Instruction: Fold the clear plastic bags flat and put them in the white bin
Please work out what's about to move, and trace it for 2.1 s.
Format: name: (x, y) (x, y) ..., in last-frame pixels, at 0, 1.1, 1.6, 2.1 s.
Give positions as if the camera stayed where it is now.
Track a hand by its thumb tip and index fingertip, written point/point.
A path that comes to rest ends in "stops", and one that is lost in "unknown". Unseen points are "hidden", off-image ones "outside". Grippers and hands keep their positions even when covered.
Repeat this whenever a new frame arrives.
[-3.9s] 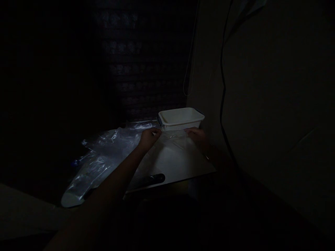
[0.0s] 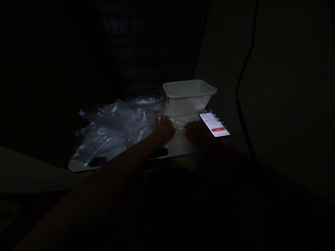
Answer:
left hand: (175, 130)/(170, 121) (183, 139)/(176, 133) (181, 139)/(175, 133) (180, 139)/(177, 130)
right hand: (187, 131)/(186, 131) (178, 121)/(179, 120) (177, 123)/(177, 121) (181, 117)/(177, 118)

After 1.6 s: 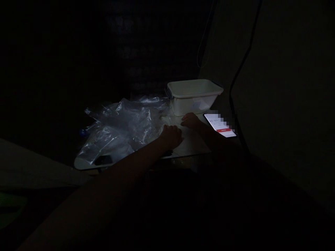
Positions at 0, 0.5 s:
right hand: (181, 123)/(181, 121) (185, 117)/(181, 117)

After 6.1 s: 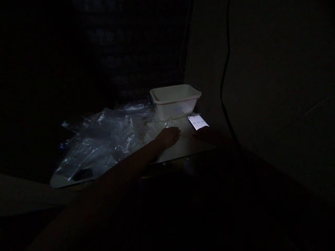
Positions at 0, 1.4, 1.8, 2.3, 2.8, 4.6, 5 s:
clear plastic bag: (172, 136) (175, 136) (172, 134) (162, 138) (165, 138) (167, 137) (168, 138)
left hand: (179, 136)/(180, 133) (180, 139)/(182, 132) (163, 132)/(161, 124) (151, 132)/(146, 134) (157, 135)/(156, 135) (164, 141)/(158, 129) (165, 143)/(161, 132)
right hand: (191, 134)/(195, 138) (189, 154)/(185, 134) (184, 134)/(179, 128) (169, 137)/(165, 134) (170, 137)/(167, 135) (175, 128)/(175, 129) (173, 127)/(176, 126)

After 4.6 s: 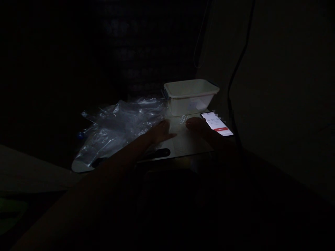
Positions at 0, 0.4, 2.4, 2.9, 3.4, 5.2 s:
clear plastic bag: (179, 132) (180, 133) (188, 135) (187, 133) (185, 130) (186, 128)
left hand: (176, 136)/(170, 124) (177, 139)/(173, 127) (181, 161)/(185, 142) (183, 141)/(187, 138) (177, 145)/(180, 129) (169, 130)/(172, 134)
right hand: (188, 124)/(187, 125) (186, 122)/(188, 122) (205, 141)/(197, 136) (201, 148)/(193, 138) (201, 134)/(195, 134) unknown

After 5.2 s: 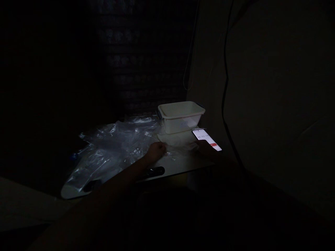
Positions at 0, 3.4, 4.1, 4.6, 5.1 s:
left hand: (164, 148)/(167, 151) (164, 156)/(162, 158) (176, 154)/(173, 146) (178, 157)/(173, 146) (178, 157)/(171, 145)

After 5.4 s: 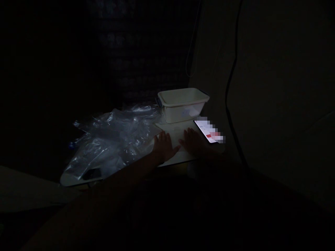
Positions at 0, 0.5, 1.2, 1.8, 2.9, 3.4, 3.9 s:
clear plastic bag: (176, 136) (177, 136) (178, 136) (179, 136) (185, 133) (174, 136) (174, 139)
left hand: (180, 146)/(168, 134) (181, 147)/(168, 134) (175, 143)/(167, 134) (175, 142)/(167, 134) (177, 132)/(177, 136) (163, 124)/(171, 127) (165, 132)/(167, 130)
right hand: (180, 143)/(181, 136) (182, 142)/(182, 134) (182, 140)/(186, 131) (191, 135)/(184, 129) unknown

